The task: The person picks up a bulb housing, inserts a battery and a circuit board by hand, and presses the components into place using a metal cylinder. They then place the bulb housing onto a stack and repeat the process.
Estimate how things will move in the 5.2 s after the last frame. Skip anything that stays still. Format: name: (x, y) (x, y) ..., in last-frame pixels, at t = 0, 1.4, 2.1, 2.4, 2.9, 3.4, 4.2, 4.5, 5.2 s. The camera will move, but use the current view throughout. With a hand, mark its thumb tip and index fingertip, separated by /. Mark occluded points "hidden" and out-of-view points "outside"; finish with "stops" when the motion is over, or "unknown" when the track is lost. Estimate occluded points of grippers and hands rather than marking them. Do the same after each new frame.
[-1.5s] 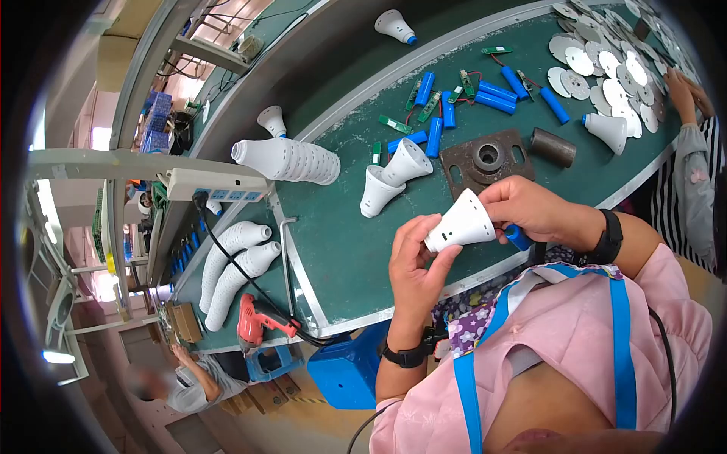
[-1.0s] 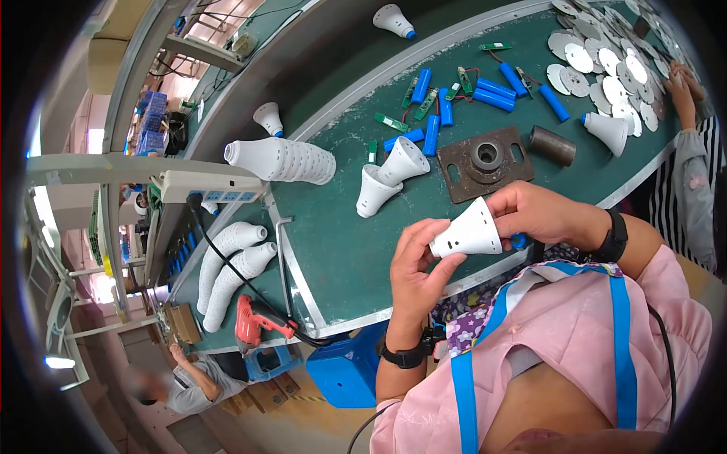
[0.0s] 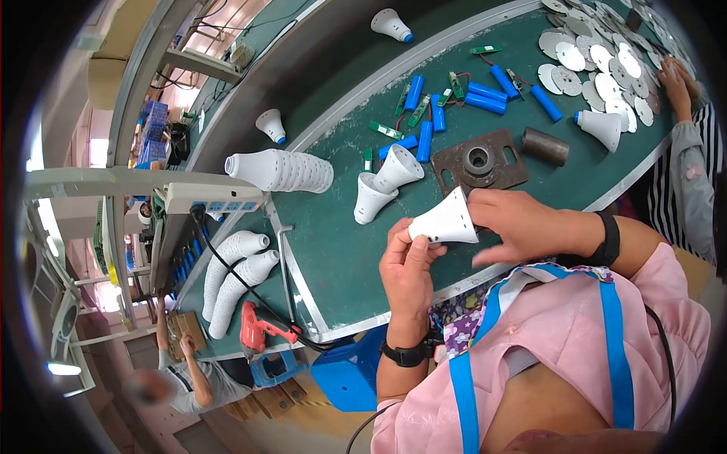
white bulb housing: (446, 220) (469, 185) (469, 157) (464, 159) (472, 158) (478, 147) (475, 154) (477, 158) (580, 48)
dark metal cylinder: (545, 146) hidden hidden hidden hidden (544, 127) (484, 122) (482, 116) (542, 149)
blue battery with wired circuit board: hidden (473, 185) (473, 165) (467, 169) (475, 157) stops
left hand: (418, 238)/(420, 224) (435, 204)/(441, 192) (488, 169)/(464, 140) (487, 183)/(467, 156) (474, 150)/(469, 129) (475, 151)/(469, 130) (454, 150)/(471, 129) (455, 150)/(471, 130) (361, 204)/(340, 190)
right hand: (473, 247)/(472, 231) (491, 191)/(485, 177) (504, 152)/(497, 141) (501, 154)/(493, 144) (498, 152)/(477, 135) (546, 147)/(530, 100) (503, 134)/(467, 100) (499, 137)/(468, 108) (538, 168)/(530, 119)

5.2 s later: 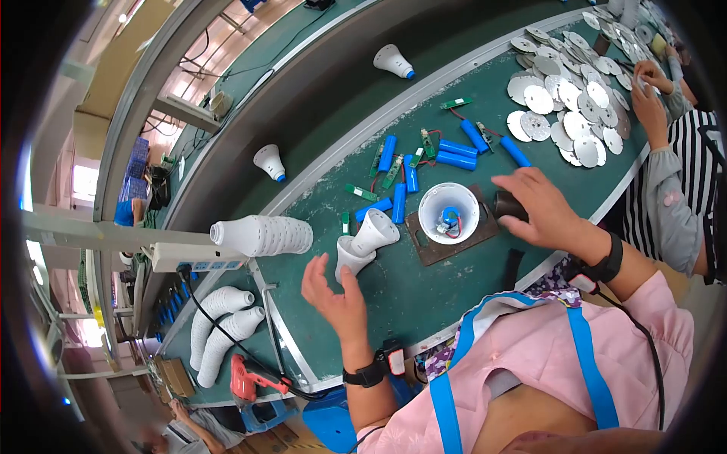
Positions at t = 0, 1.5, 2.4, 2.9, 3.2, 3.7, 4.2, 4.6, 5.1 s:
white bulb housing: (352, 257) (338, 290) (448, 279) (450, 273) (450, 273) (448, 269) (452, 270) (453, 270) (447, 268)
dark metal cylinder: (511, 205) (517, 186) stops
blue battery with wired circuit board: (515, 152) (526, 128) (507, 293) (504, 292) (502, 288) (501, 289) (498, 286) (498, 288) (488, 273)
left hand: (342, 269)/(321, 257) (341, 310)/(316, 293) (438, 296)/(422, 269) (440, 292)/(424, 265) (443, 293)/(426, 264) (442, 289)/(425, 261) (444, 291)/(428, 260) (443, 289)/(428, 258) (428, 282)/(417, 255)
right hand: (508, 224)/(499, 179) (546, 107)/(541, 112) (460, 276)/(447, 276) (457, 269)/(449, 272) (459, 263)/(454, 274) (456, 261)/(450, 271) (460, 258)/(454, 272) (462, 260)/(454, 272) (463, 279)/(447, 268)

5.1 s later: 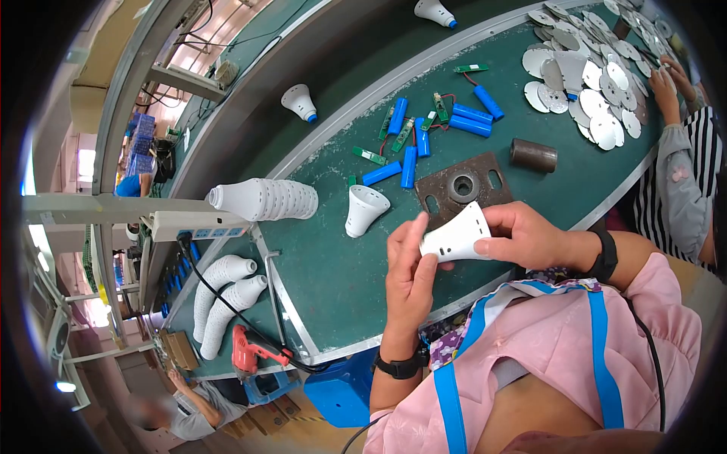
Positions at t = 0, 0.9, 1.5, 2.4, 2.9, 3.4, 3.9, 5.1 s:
white bulb housing: (459, 236) (436, 216) (433, 201) (461, 180) (458, 181) (465, 173) (464, 173) hidden
dark metal cylinder: (533, 155) (533, 155) (533, 155) hidden hidden hidden (526, 153) (460, 164)
blue battery with wired circuit board: (502, 245) (481, 211) (444, 195) (464, 192) (456, 193) (463, 180) (462, 180) hidden
left hand: (438, 250)/(427, 221) (403, 239)/(407, 217) (408, 231)/(416, 218) (468, 196)/(451, 170) (470, 199)/(460, 171) (460, 180)/(454, 156) (460, 179)/(451, 155) unknown
right hand: (476, 249)/(458, 237) (490, 224)/(478, 211) (465, 208)/(457, 192) (476, 180)/(468, 169) (475, 190)/(456, 168) (497, 159)/(484, 115) (528, 167)/(511, 134) (477, 168)/(438, 139)

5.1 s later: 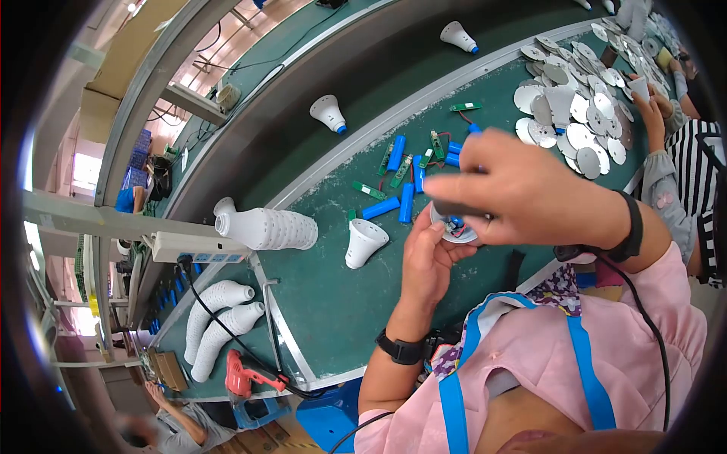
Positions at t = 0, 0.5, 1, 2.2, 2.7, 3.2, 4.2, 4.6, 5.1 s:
white bulb housing: hidden (460, 213) (473, 197) (511, 128) stops
white bulb housing: (363, 242) (363, 242) (363, 242) (363, 242) (363, 242) (365, 245) (450, 274) (450, 275) (428, 264)
dark metal cylinder: (461, 205) (521, 187) hidden (524, 206) stops
blue battery with wired circuit board: hidden (458, 218) (474, 201) hidden hidden hidden hidden hidden hidden
blue battery with wired circuit board: (475, 129) (475, 129) (475, 129) (486, 120) (476, 273) (491, 257) (503, 287) (495, 289) hidden
right hand: (475, 208)/(444, 184) (521, 204)/(511, 162) (473, 219)/(467, 157) (493, 98)/(488, 88) (468, 258)/(456, 256) (454, 244)/(452, 248) (460, 272)/(454, 280) (466, 276)/(452, 279) (452, 280)/(451, 271)

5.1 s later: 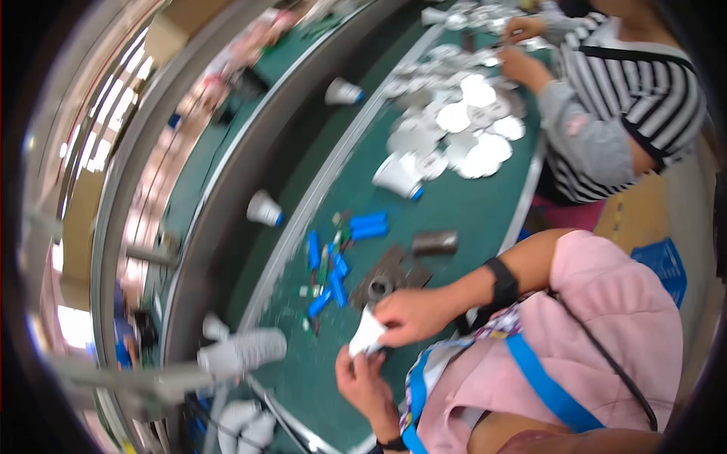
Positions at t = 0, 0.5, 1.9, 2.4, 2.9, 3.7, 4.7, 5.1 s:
white bulb housing: (368, 334) (370, 328) (375, 289) (382, 296) (377, 297) (380, 284) (384, 283) (384, 277)
dark metal cylinder: (434, 243) (434, 243) hidden hidden hidden (402, 233) (355, 284) (424, 233)
blue battery with wired circuit board: hidden hidden (375, 294) hidden hidden (384, 286) (387, 286) (383, 280)
left hand: (356, 353)/(350, 343) (351, 349)/(350, 338) (384, 290)/(362, 280) (393, 297)/(376, 285) (359, 292)/(359, 276) (363, 292)/(356, 271) (342, 296)/(358, 271) (311, 332)/(293, 329)
right hand: (385, 342)/(386, 333) (398, 340)/(395, 328) (369, 281)/(360, 274) (378, 285)/(362, 280) (380, 291)/(363, 285) (404, 255)/(377, 217) (372, 284)/(334, 280) (434, 247)/(405, 222)

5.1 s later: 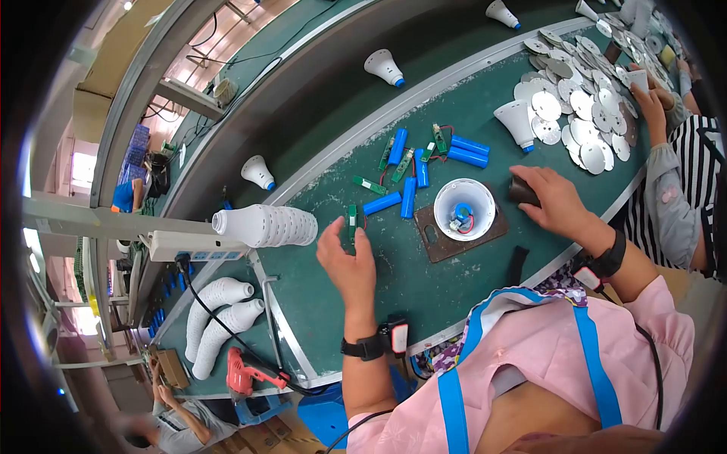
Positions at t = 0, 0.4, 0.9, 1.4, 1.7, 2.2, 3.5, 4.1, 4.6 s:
white bulb housing: (465, 210) (472, 206) (556, 117) (563, 113) (563, 113) hidden hidden hidden hidden
white bulb housing: (234, 224) (234, 224) (234, 224) (234, 224) (234, 224) (302, 286) (415, 302) (446, 298) (449, 295)
stack of white bulb housings: (267, 226) (267, 226) (267, 226) (267, 226) (267, 226) (308, 252) (345, 259) stops
blue battery with wired circuit board: (382, 203) (379, 207) (390, 235) (440, 229) (472, 267) (462, 248) (483, 302) stops
left hand: (360, 233)/(340, 221) (359, 231)/(346, 222) (392, 239)/(384, 233) (423, 250)/(433, 236) (236, 238)/(209, 242) (314, 284)/(286, 273) (411, 327)/(390, 305) (438, 317)/(423, 290) (442, 317)/(426, 289)
right hand: (526, 208)/(515, 168) (469, 230)/(456, 174) (553, 107)/(571, 81) (448, 252)/(443, 227) (457, 248)/(443, 254) (463, 252)/(453, 252) (440, 293)/(437, 299) (454, 295)/(456, 309) (456, 286)/(456, 302)

